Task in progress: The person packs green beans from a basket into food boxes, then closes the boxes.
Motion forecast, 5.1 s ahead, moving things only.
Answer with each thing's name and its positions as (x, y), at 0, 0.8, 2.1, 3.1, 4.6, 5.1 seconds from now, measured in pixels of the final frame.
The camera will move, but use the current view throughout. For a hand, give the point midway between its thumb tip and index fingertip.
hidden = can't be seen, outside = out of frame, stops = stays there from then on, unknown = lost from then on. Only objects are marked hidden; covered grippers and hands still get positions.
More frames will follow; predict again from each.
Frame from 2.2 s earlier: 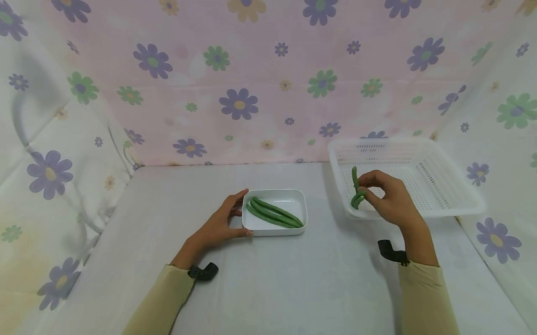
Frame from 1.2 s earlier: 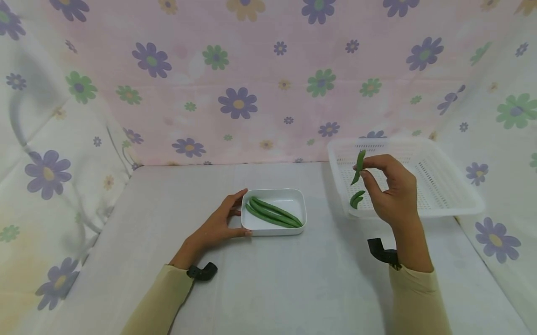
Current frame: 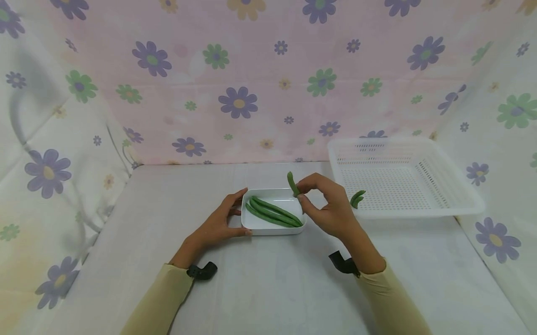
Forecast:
green bean: (296, 191) (278, 203) (275, 209) stops
right hand: (292, 193) (274, 204) (274, 214) (277, 209) (358, 171) (357, 184)

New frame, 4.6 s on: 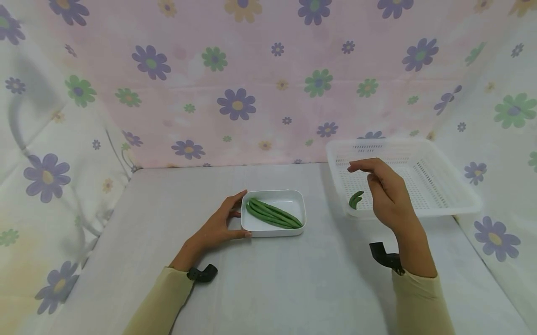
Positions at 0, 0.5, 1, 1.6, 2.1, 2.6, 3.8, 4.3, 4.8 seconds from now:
green bean: (353, 196) (353, 196) (354, 196) (354, 196) (355, 194) (358, 188) (340, 182) (307, 189) (290, 197)
right hand: (356, 170) (355, 183) (346, 199) (346, 201) (346, 198) (352, 188) (336, 179) (302, 190) (282, 198)

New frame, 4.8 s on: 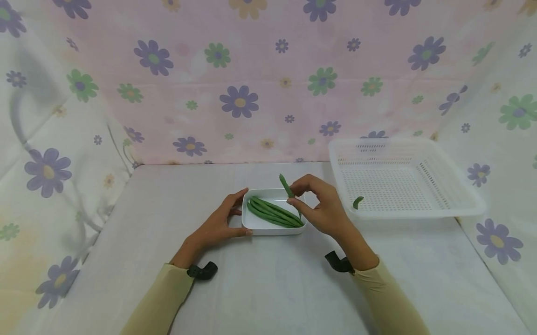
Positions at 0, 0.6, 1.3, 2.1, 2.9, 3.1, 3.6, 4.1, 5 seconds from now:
green bean: (292, 196) (282, 203) (277, 207) stops
right hand: (284, 197) (274, 205) (275, 213) (276, 214) (293, 201) (304, 197) (335, 189) (353, 189) (351, 206)

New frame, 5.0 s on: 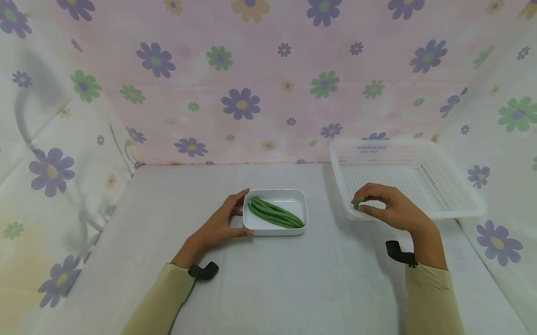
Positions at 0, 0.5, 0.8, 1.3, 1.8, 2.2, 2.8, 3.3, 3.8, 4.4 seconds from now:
green bean: (357, 202) (359, 197) (359, 193) (359, 183) (342, 181) (323, 187) (301, 197) (292, 202) (284, 201) (278, 208)
right hand: (352, 208) (352, 204) (352, 197) (355, 185) (338, 179) (317, 185) (293, 199) (283, 204) (280, 207) (278, 213)

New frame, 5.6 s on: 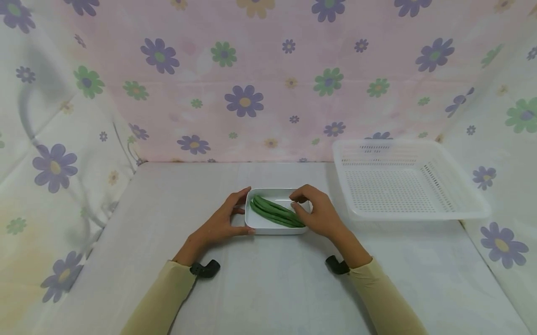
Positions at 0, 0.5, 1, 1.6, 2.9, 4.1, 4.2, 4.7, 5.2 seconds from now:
translucent plastic lid: hidden (278, 178) (278, 178) (277, 178) (281, 168) (276, 177) (275, 184) (274, 204) (276, 205)
left hand: (247, 209) (237, 190) (233, 171) (243, 173) (245, 173) (234, 182) (233, 184) (235, 196) (237, 202)
right hand: (286, 202) (297, 181) (305, 166) (301, 173) (305, 171) (304, 181) (303, 184) (302, 192) (302, 196)

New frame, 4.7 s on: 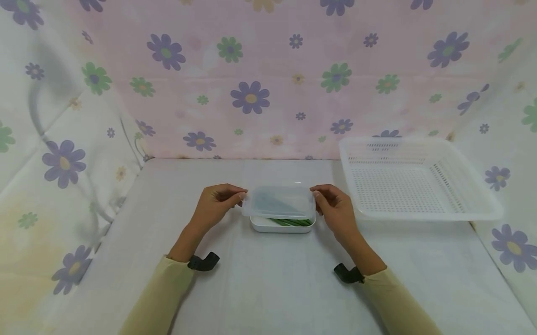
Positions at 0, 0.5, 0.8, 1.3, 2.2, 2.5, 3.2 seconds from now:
left hand: (240, 194) (243, 200) (245, 201) (246, 202) (253, 203) (259, 201) (273, 195)
right hand: (308, 191) (307, 194) (308, 196) (308, 198) (298, 204) (294, 203) (281, 198)

